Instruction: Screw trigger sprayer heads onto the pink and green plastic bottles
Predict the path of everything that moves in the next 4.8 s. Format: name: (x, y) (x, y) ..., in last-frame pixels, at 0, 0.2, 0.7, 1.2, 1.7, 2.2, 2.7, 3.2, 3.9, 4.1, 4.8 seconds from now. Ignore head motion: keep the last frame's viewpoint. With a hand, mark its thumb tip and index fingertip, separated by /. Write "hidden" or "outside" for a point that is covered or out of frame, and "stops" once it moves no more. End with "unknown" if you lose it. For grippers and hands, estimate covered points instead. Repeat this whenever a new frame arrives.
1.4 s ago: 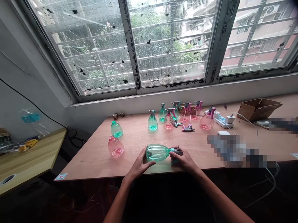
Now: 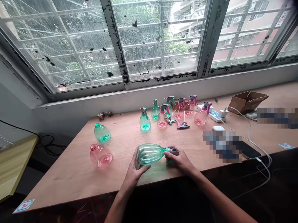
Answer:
left hand: (150, 163)/(140, 145) (150, 164)/(140, 146) (153, 168)/(140, 146) (150, 165)/(141, 147) (150, 165)/(143, 147) (149, 164)/(143, 147) (150, 164)/(143, 148) (151, 165)/(145, 149) (150, 164)/(144, 148) stops

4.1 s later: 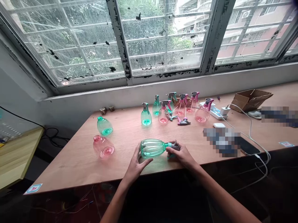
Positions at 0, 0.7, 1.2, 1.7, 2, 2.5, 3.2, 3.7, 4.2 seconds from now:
green plastic bottle: (152, 148) (152, 148) (153, 148) (153, 148) (153, 148) (153, 146) (153, 149) (149, 154) (150, 156)
green and grey sprayer head: (175, 147) (175, 147) (175, 148) (174, 148) (175, 148) (174, 147) (175, 148) (173, 157) (173, 155)
left hand: (151, 158)/(142, 140) (151, 157)/(142, 140) (152, 158)/(142, 140) (152, 159)/(142, 140) (151, 157)/(144, 141) (150, 156)/(143, 140) (152, 158)/(143, 141) (143, 153)/(141, 142) (146, 156)/(139, 144)
right hand: (167, 148)/(167, 145) (168, 149)/(166, 145) (167, 149)/(166, 146) (167, 150)/(166, 148) (167, 151)/(166, 149) (168, 150)/(167, 150) (167, 149)/(168, 149) (163, 162)/(163, 153) (166, 152)/(165, 153)

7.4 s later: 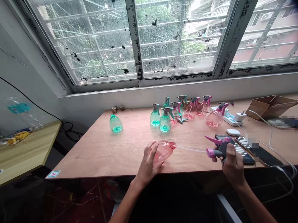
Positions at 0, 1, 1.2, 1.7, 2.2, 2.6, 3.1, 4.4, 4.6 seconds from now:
pink and grey sprayer head: (222, 148) (191, 151) (192, 149) (188, 148) stops
left hand: (161, 161)/(159, 144) (164, 161)/(156, 142) (165, 161)/(155, 142) (161, 156)/(153, 140) (163, 159)/(152, 139) (163, 159)/(155, 142) (162, 159)/(151, 139) (165, 162)/(153, 139) (164, 162)/(154, 140)
right hand: (230, 145)/(215, 152) (182, 152)/(180, 151) (183, 153)/(181, 150) (178, 152)/(177, 151) (180, 152)/(179, 151) (180, 153)/(179, 151) (180, 154)/(177, 149) (180, 152)/(180, 150) (180, 153)/(180, 149)

